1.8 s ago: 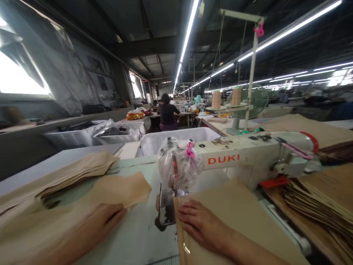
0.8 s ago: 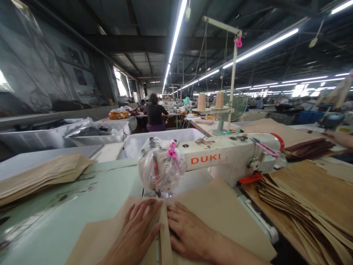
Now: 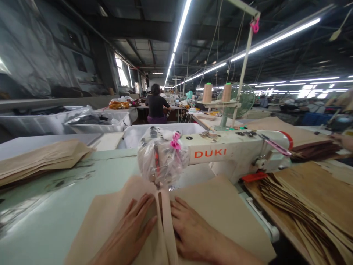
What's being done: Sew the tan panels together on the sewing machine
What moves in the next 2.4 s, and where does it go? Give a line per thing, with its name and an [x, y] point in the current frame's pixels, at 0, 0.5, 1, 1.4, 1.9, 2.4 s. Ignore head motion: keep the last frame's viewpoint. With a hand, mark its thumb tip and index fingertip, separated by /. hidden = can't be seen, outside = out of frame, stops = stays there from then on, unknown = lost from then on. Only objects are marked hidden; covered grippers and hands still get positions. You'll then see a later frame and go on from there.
tan fabric panel: [121, 225] [115, 232] [115, 230] [118, 223] [118, 223] [122, 215]
tan panel with zipper: [218, 219] [217, 222] [216, 218] [218, 213] [217, 214] [213, 209]
left hand: [153, 217]/[155, 199] [152, 227]/[160, 205] [154, 227]/[161, 205] [156, 229]/[161, 205] stops
right hand: [170, 238]/[157, 223] [168, 240]/[155, 215] [170, 227]/[157, 217] [166, 210]/[159, 207] [166, 211]/[157, 203] [165, 210]/[156, 199]

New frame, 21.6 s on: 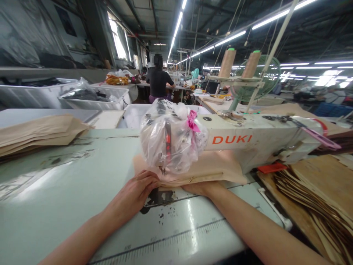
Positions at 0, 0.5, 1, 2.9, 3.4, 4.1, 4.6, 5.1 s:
tan fabric panel: [190, 171] [190, 171] [190, 172] [184, 170] [182, 171] [191, 167] [191, 166] [188, 166]
tan panel with zipper: [201, 180] [201, 180] [199, 178] [200, 168] [202, 170] [208, 167] stops
left hand: [158, 181]/[161, 189] [159, 183]/[163, 190] [159, 199]/[164, 192] [159, 204]/[166, 177] [160, 204]/[166, 179] [158, 198]/[171, 181] [158, 194]/[169, 179] [159, 197]/[168, 179]

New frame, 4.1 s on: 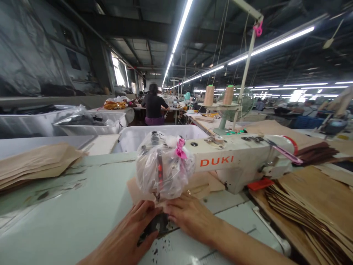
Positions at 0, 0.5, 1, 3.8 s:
tan fabric panel: [185, 189] [185, 189] [182, 189] outside
tan panel with zipper: [201, 188] [202, 186] [201, 185] outside
right hand: [169, 216]/[164, 212] [162, 208]/[154, 205] [164, 202]/[158, 198] outside

